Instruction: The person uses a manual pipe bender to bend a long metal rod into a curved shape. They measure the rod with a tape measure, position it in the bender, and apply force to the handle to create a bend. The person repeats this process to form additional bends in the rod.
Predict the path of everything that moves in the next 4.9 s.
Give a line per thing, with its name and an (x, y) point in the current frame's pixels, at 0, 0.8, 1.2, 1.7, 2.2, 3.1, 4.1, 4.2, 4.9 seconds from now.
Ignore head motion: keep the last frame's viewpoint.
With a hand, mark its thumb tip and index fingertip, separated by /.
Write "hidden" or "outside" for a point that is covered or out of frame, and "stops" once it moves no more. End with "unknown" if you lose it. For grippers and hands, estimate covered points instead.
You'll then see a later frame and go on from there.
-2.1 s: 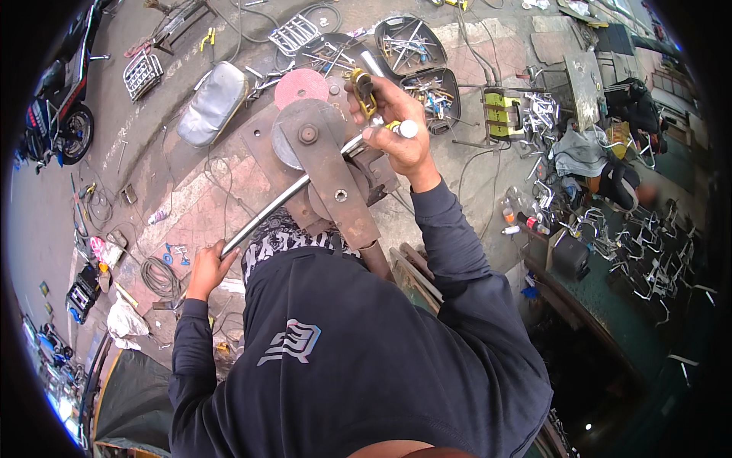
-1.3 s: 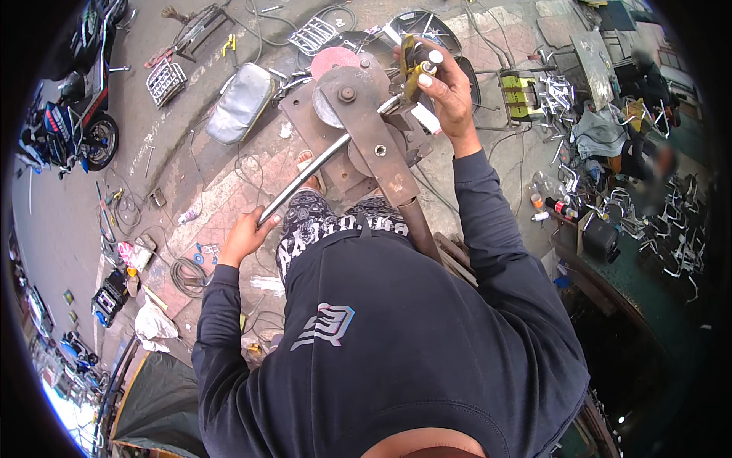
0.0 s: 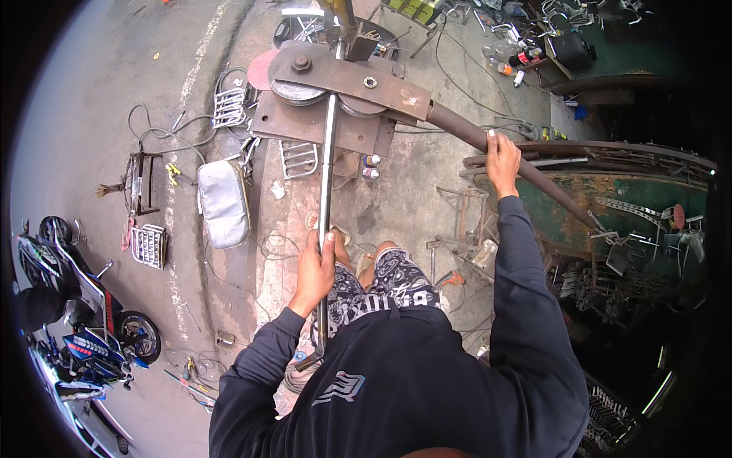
chrome metal rod: (327, 177) (325, 172) (325, 180) (333, 175) (339, 166) (327, 177) (311, 164) (310, 164) (267, 182)
long rusty pipe bender handle: (486, 142) (479, 155) (477, 137) (519, 179) (519, 179) (519, 179) (517, 198) (519, 200) (528, 204)
left hand: (330, 235)/(328, 240) (329, 260)/(324, 262) (330, 235)/(327, 240) (341, 195)/(333, 188) (346, 185)/(337, 180) (334, 200)/(322, 195) (319, 206)/(314, 207) (317, 213)/(310, 208) (520, 180)/(501, 181)
right hand: (491, 136)/(494, 135) (495, 141)/(492, 143) (490, 131)/(492, 127) (445, 268)/(454, 252) (455, 303)/(461, 294) (515, 216)/(523, 209) (523, 176)/(519, 181) (522, 176)/(518, 180) (530, 191)/(525, 189)

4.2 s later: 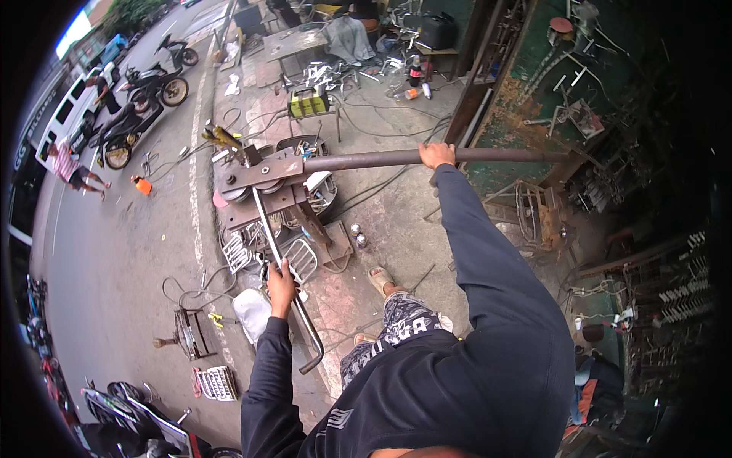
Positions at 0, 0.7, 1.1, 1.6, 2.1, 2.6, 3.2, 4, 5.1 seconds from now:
chrome metal rod: (270, 235) (206, 221) stops
long rusty pipe bender handle: (412, 157) (422, 154) (417, 158) (481, 196) (470, 239) (475, 235) (435, 342) (426, 332) (355, 396)
left hand: (285, 260)/(284, 263) (421, 148)/(412, 162) (415, 153)/(405, 163) (417, 169)/(404, 173) (483, 220)/(465, 221) (509, 222)/(491, 220) (487, 341)/(470, 332) (493, 340)/(481, 327) (397, 438)/(391, 421)
right hand: (421, 145)/(429, 151) (437, 148)/(440, 152) (533, 149)/(538, 152) (571, 193)/(573, 197) (579, 246)/(582, 251) (579, 239)/(583, 242) (565, 385)/(565, 389) (563, 381)/(568, 384) outside

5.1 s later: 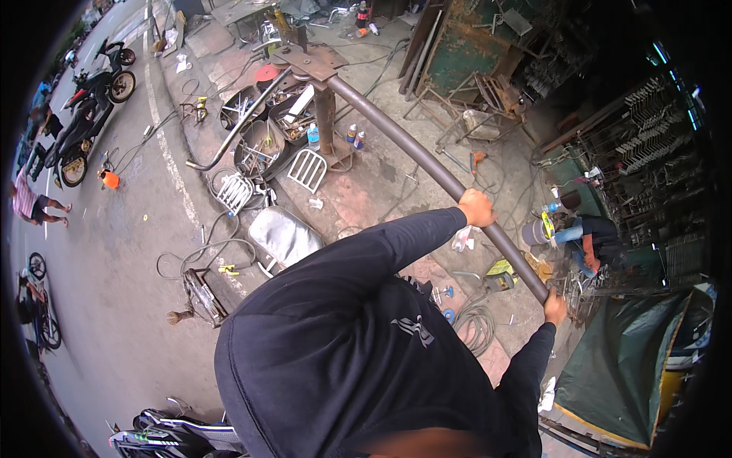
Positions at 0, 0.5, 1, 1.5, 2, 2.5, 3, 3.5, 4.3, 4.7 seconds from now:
long rusty pipe bender handle: (450, 183) (452, 190) (388, 244) (417, 230) (396, 236) (374, 245) (391, 229) (377, 201) (429, 82) (399, 47)
left hand: (496, 216)/(479, 213) (486, 235)/(474, 224) (410, 293)/(396, 279) (445, 270)/(435, 259) (414, 285)/(402, 274) (392, 296)/(376, 282) (427, 280)/(412, 267) (407, 278)/(423, 271) (251, 117)/(238, 119) (244, 134)/(240, 138)
right hand: (553, 287)/(555, 299) (547, 321)/(550, 330) (454, 401)/(454, 403) (493, 360)/(493, 366) (459, 396)/(455, 403) (431, 416)/(433, 420) (474, 358)/(469, 365) (438, 327)/(438, 308) (447, 95)/(450, 82) (422, 49)/(417, 39)

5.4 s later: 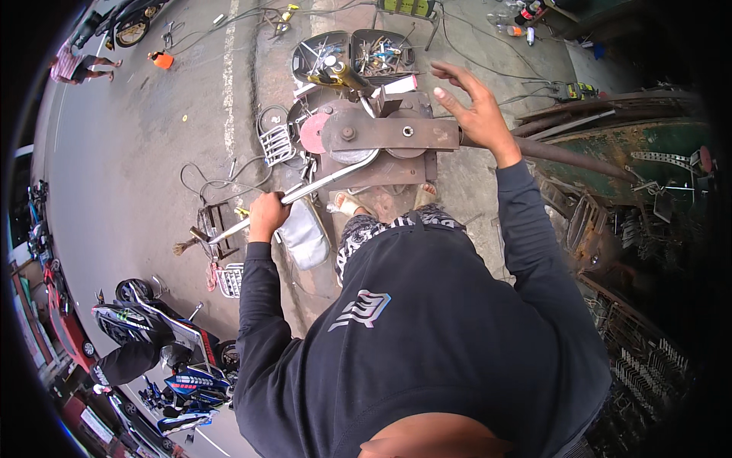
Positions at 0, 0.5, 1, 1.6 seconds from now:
yellow locking pliers: (347, 78) (341, 77) (312, 112) (544, 185)
right hand: (446, 96)/(443, 74) (324, 75)/(340, 80) (287, 73)/(310, 71) (537, 124)/(521, 152)

